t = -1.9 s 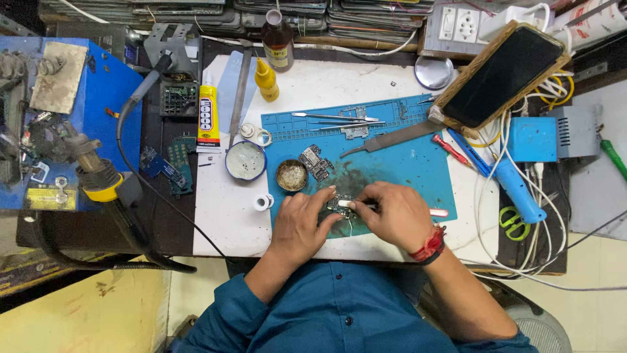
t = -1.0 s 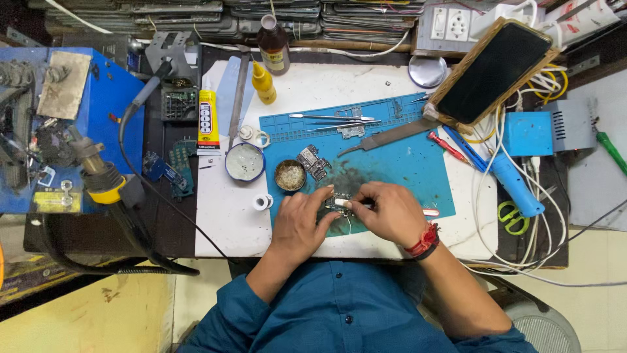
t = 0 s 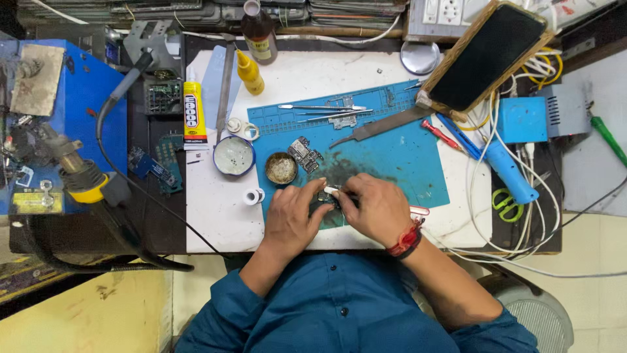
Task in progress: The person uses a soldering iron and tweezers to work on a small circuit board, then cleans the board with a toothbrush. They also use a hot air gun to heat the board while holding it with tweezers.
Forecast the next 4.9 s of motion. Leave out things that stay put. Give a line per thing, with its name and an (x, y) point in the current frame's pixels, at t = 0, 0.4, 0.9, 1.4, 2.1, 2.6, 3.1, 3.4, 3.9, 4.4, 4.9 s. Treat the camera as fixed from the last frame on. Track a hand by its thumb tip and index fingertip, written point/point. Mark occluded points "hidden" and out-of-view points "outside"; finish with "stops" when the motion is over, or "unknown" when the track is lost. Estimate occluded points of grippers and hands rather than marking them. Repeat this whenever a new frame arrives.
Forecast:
white and red toothbrush: (372, 200) (405, 195) (386, 205) (403, 164) (409, 150) (415, 148) (409, 161) stops
metal tweezers: (335, 116) (335, 116) (335, 116) (335, 116) (335, 117) (364, 106) (402, 206) (387, 211) (388, 220) (335, 242) (310, 235)
black hot air gun with yellow collar: (91, 193) (91, 193) (91, 193) (91, 193) (91, 193) (91, 193) (91, 193) (91, 193) outside (350, 208) (323, 220)
left hand: (330, 210)/(322, 182) (331, 208)/(323, 181) (330, 207)/(322, 183) (329, 208)/(323, 184) (335, 217)/(316, 174) (322, 204)/(313, 174) (301, 235)/(292, 212) (92, 244)/(73, 242) (83, 228)/(61, 229) (311, 271)/(297, 247) (289, 284)/(261, 230)
right hand: (339, 195)/(351, 195) (376, 183)/(381, 182) (352, 200)/(358, 197) (382, 152)/(385, 147) (367, 122)/(372, 117) (371, 107)/(379, 109) (378, 187)/(386, 184) (375, 202)/(376, 189) (372, 218)/(372, 207) (326, 233)/(326, 228) (302, 253)/(300, 239)

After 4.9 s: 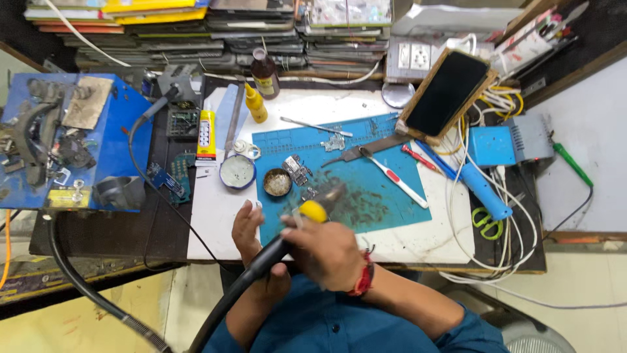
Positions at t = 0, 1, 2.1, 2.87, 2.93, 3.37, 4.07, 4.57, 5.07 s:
metal tweezers: (300, 227) (347, 193) (371, 206) stops
black hot air gun with yellow collar: (311, 213) (299, 176) (304, 160) stops
left hand: (278, 269)/(257, 224) (287, 142)/(283, 155) (300, 136)/(294, 148) stops
right hand: (292, 246)/(290, 228) (328, 209)/(337, 187) (356, 207)/(360, 198) (352, 206)/(355, 197) stops

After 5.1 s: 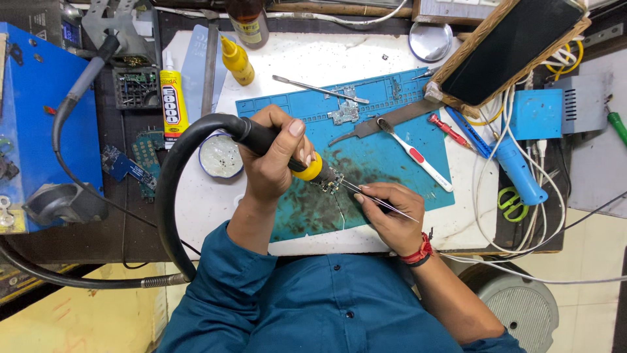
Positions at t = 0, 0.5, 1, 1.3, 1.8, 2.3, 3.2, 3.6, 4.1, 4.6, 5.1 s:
black hot air gun with yellow collar: (307, 167) (295, 180) outside outside (51, 212) stops
left hand: (298, 123)/(291, 140) (266, 133)/(267, 147) outside/(8, 270) (6, 267)/(24, 205) (72, 256)/(118, 221) (302, 221)/(284, 205) (326, 203)/(309, 176) (328, 202)/(310, 171) (324, 199)/(313, 166) stops
right hand: (360, 199)/(363, 189) (357, 196)/(360, 185) (367, 200)/(370, 189) (367, 201)/(370, 190) (365, 197)/(369, 186) (370, 192)/(375, 182) (368, 194)/(373, 183) (366, 194)/(370, 183) (364, 193)/(369, 183) (362, 196)/(366, 186) (363, 191)/(367, 181)

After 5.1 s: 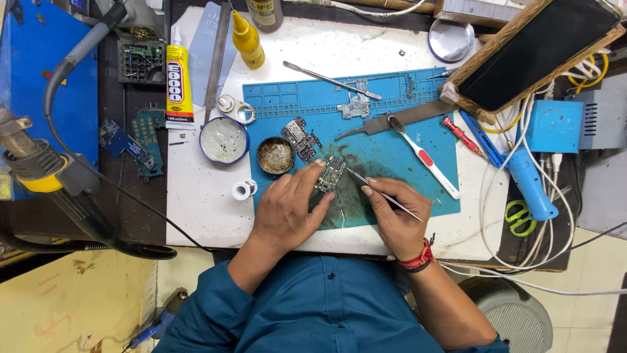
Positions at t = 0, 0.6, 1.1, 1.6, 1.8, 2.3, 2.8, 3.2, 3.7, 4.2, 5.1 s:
small circuit board with thin wire: (331, 175) (331, 175) (331, 175) (333, 185) (336, 188) (333, 181) (333, 185) (334, 184) (331, 182) stops
metal tweezers: (384, 194) (383, 193) (383, 195) (389, 198) (388, 207) (413, 198) (390, 201) (387, 213) (386, 211) (386, 212) (390, 208)
left hand: (330, 197)/(320, 162) (329, 197)/(320, 163) (329, 198)/(321, 164) (320, 205)/(326, 166) (334, 213)/(335, 181) (330, 201)/(318, 199) (328, 200)/(322, 163) (325, 198)/(325, 167) (326, 202)/(329, 190) stops
right hand: (367, 192)/(371, 181) (366, 192)/(369, 181) (366, 191)/(370, 182) (370, 192)/(376, 182) (367, 201)/(373, 195) (396, 193)/(396, 189) (378, 199)/(381, 185) (370, 206)/(375, 193) (370, 205)/(374, 196) (369, 206)/(371, 197) (372, 200)/(376, 191)

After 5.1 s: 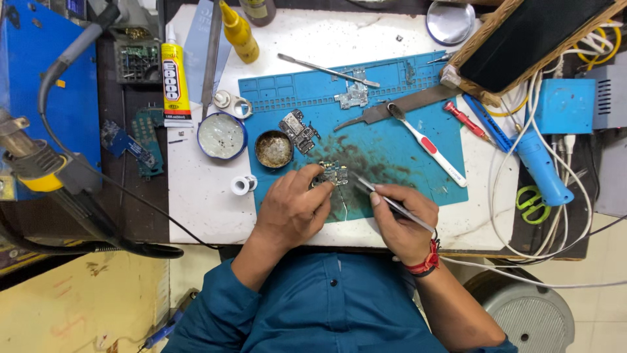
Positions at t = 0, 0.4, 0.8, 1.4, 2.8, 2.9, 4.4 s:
small circuit board with thin wire: (333, 175) (334, 173) (333, 174) (333, 175) (330, 204) (328, 201) (345, 198)
metal tweezers: (393, 203) (392, 197) (384, 198) (387, 196) (361, 193) (355, 187) (325, 240)
black hot air gun with yellow collar: (44, 180) (44, 180) (44, 180) (44, 180) (51, 185) (49, 184) (318, 209)
left hand: (327, 198)/(329, 185) (326, 189)/(320, 178) (330, 195)/(328, 183) (330, 196)/(326, 185) (124, 221)/(82, 231) (125, 219)/(82, 228) (264, 247)/(251, 224)
right hand: (375, 196)/(378, 187) (376, 192)/(381, 180) (366, 196)/(372, 180) (374, 193)/(376, 180) (321, 215)/(351, 181) (315, 214)/(347, 176) (314, 250)/(309, 253)

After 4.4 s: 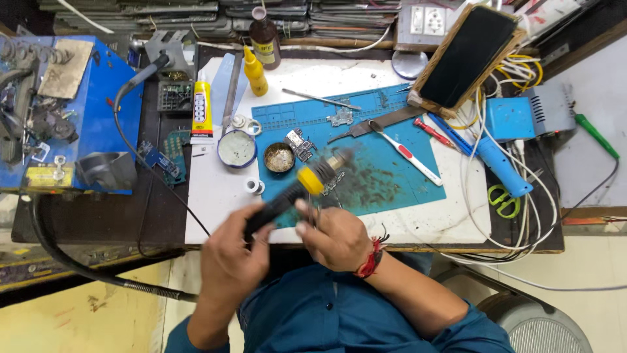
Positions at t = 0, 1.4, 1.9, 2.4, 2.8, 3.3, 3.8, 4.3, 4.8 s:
metal tweezers: (317, 218) (348, 182) (373, 191) (371, 196) (367, 196) (365, 198) stops
black hot air gun with yellow collar: (310, 181) (278, 192) (292, 154) stops
left hand: (267, 224)/(257, 204) (262, 179)/(258, 180) (290, 117)/(280, 129) (284, 120)/(276, 134) (288, 122)/(279, 137) stops
right hand: (309, 233)/(304, 224) (327, 201)/(337, 173) (366, 193)/(366, 179) (358, 200)/(359, 185) (353, 203)/(353, 190) stops

